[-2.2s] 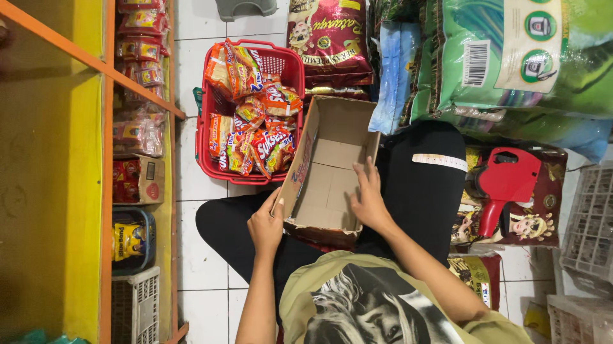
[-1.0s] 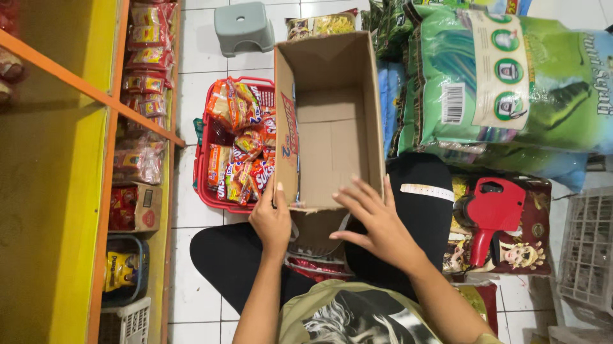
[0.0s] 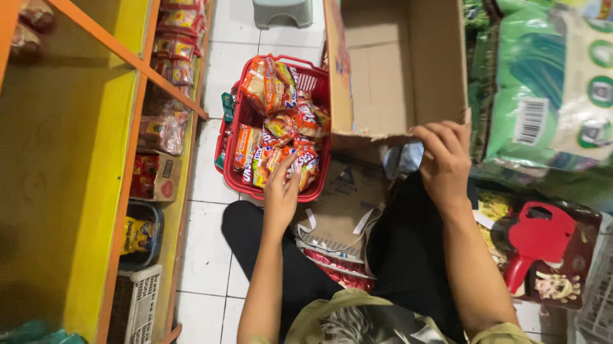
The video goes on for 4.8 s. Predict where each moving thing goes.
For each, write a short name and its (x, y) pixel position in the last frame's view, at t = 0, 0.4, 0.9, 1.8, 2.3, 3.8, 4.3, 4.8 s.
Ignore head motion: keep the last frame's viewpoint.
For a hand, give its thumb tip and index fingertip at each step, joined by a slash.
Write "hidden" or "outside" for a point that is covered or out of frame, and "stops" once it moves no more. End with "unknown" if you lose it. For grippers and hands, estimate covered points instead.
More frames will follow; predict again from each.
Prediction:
open Sukses's cardboard box: (395, 62) outside outside (330, 0) (305, 29) stops
red basket of orange noodle packets: (280, 129) (247, 122) (265, 134) (273, 140) (277, 143) (408, 178) (518, 162) (575, 148)
left hand: (298, 169)/(296, 154) (238, 125)/(236, 115) (251, 158)/(242, 149) (232, 171)/(222, 156) (241, 165)/(234, 151) (321, 169)/(323, 136) (460, 126)/(469, 91) (309, 100)/(304, 89)
right hand: (427, 149)/(417, 129) (373, 113)/(360, 94) (364, 107)/(357, 95) (392, 99)/(390, 90) (349, 136)/(360, 114) (454, 261)/(467, 257) (517, 245)/(526, 247) (467, 104)/(493, 86)

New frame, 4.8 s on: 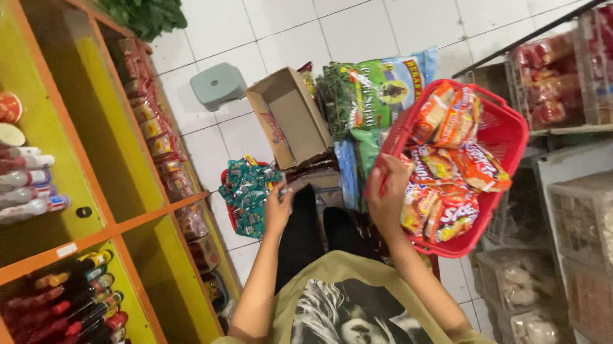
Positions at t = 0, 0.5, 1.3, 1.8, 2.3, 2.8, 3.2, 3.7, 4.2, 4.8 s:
open Sukses's cardboard box: (289, 118) (294, 116) (261, 104) (203, 84) (210, 97) (201, 133) (202, 139) (236, 123) (239, 125) (246, 125)
red basket of orange noodle packets: (450, 169) (466, 175) stops
left hand: (290, 191)/(284, 183) (265, 196)/(262, 189) (264, 148)/(243, 140) (211, 157)/(190, 146) (198, 186)/(177, 176) (192, 202)/(156, 190) (189, 207)/(153, 194) (213, 184)/(168, 165) (247, 161)/(213, 128) (226, 166)/(188, 139)
right hand: (376, 174)/(385, 161) (318, 144)/(325, 139) (354, 147)/(351, 136) (366, 125)/(359, 114) (376, 88)/(348, 83) (294, 149)/(282, 124) (307, 127)/(297, 104) (294, 140)/(296, 129) (295, 140)/(297, 117) (305, 136)/(305, 113)

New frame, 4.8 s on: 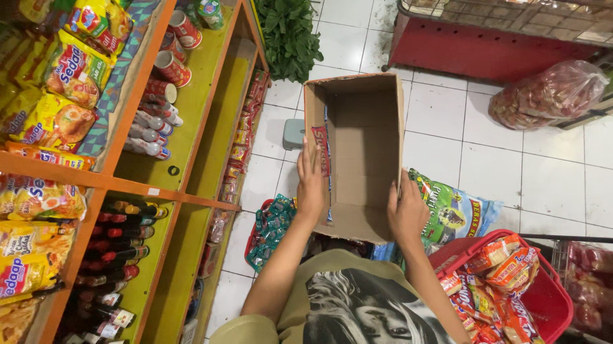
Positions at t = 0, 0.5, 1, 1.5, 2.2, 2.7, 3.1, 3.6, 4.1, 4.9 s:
open Sukses's cardboard box: (353, 158) (340, 148) (327, 120) (324, 122) (298, 130) (291, 129) (289, 121) (269, 99) (222, 64) outside
left hand: (321, 177)/(315, 145) (312, 172)/(299, 154) (310, 168)/(289, 159) (247, 183)/(236, 174) (226, 203)/(221, 193) (215, 199)/(211, 188) (220, 201)/(212, 190) (226, 190)/(212, 182) (196, 177)/(180, 172) outside
right hand: (395, 184)/(403, 170) (397, 170)/(405, 148) (383, 179)/(391, 164) (403, 162)/(405, 145) (379, 159)/(381, 145) (372, 160)/(374, 143) (368, 141)/(367, 128) (349, 99)/(346, 88) (311, 53)/(304, 43) (127, 20)/(108, 15)

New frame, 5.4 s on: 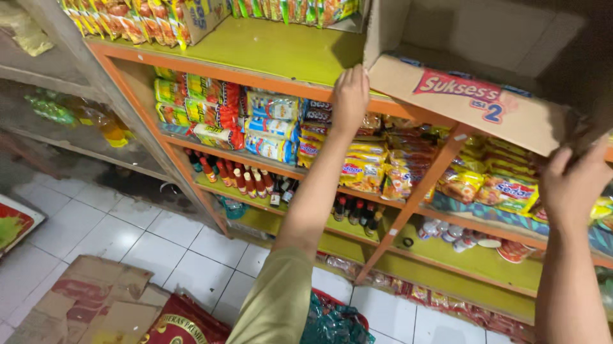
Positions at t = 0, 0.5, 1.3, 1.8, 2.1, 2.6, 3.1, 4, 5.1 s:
open Sukses's cardboard box: (488, 62) (431, 41) (320, 27) (312, 35) (271, 3) outside outside outside (342, 22)
left hand: (364, 72)/(362, 71) (344, 73)/(345, 66) (227, 61)/(225, 53) (214, 54)/(217, 57) (169, 20)/(173, 19) (95, 4)/(102, 6) outside outside outside
right hand: (568, 152)/(583, 133) (505, 149)/(510, 139) (385, 107)/(392, 90) (375, 99)/(378, 86) (366, 63)/(368, 44) (278, 17)/outside outside (356, 33)/(349, 33) (491, 2)/outside

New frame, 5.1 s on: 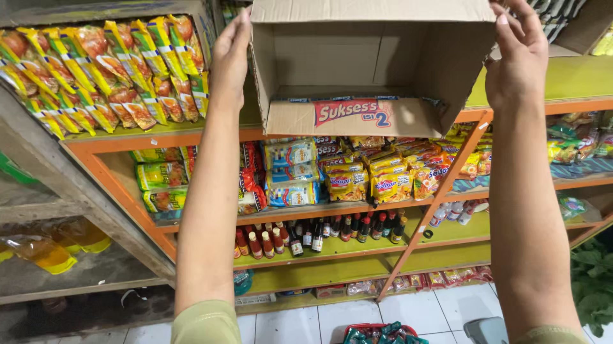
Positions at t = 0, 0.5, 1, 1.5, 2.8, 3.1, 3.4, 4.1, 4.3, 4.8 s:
open Sukses's cardboard box: (364, 62) (369, 58) (378, 51) (373, 49) (362, 60) (359, 59) (356, 56) (348, 40) (397, 54) (443, 64)
left hand: (243, 20)/(249, 6) (245, 31)/(245, 14) (263, 36)/(263, 30) (304, 56)/(298, 9) (352, 149)/(343, 136) (330, 120)/(338, 124) (345, 112)/(347, 120) (326, 78)/(303, 64) (315, 30)/outside (335, 74)/(336, 52)
right hand: (504, 19)/(509, 0) (504, 40)/(515, 22) (509, 35)/(504, 30) (459, 65)/(476, 24) (399, 82)/(414, 14) (397, 80)/(401, 43) (417, 54)/(416, 31) (460, 32)/(461, 4) (463, 60)/(462, 51) (404, 130)/(405, 129)

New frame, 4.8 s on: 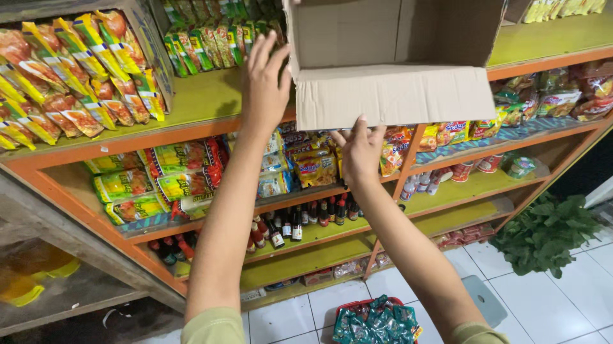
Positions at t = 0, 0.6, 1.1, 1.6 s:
open Sukses's cardboard box: (393, 48) (314, 61) (319, 47) (317, 47)
left hand: (288, 66)/(286, 42) (305, 130)/(293, 105) (296, 126)/(286, 100) (298, 121)/(282, 103)
right hand: (363, 117)/(365, 116) (322, 149)/(316, 161) (319, 110)/(323, 88) (314, 115)/(319, 93)

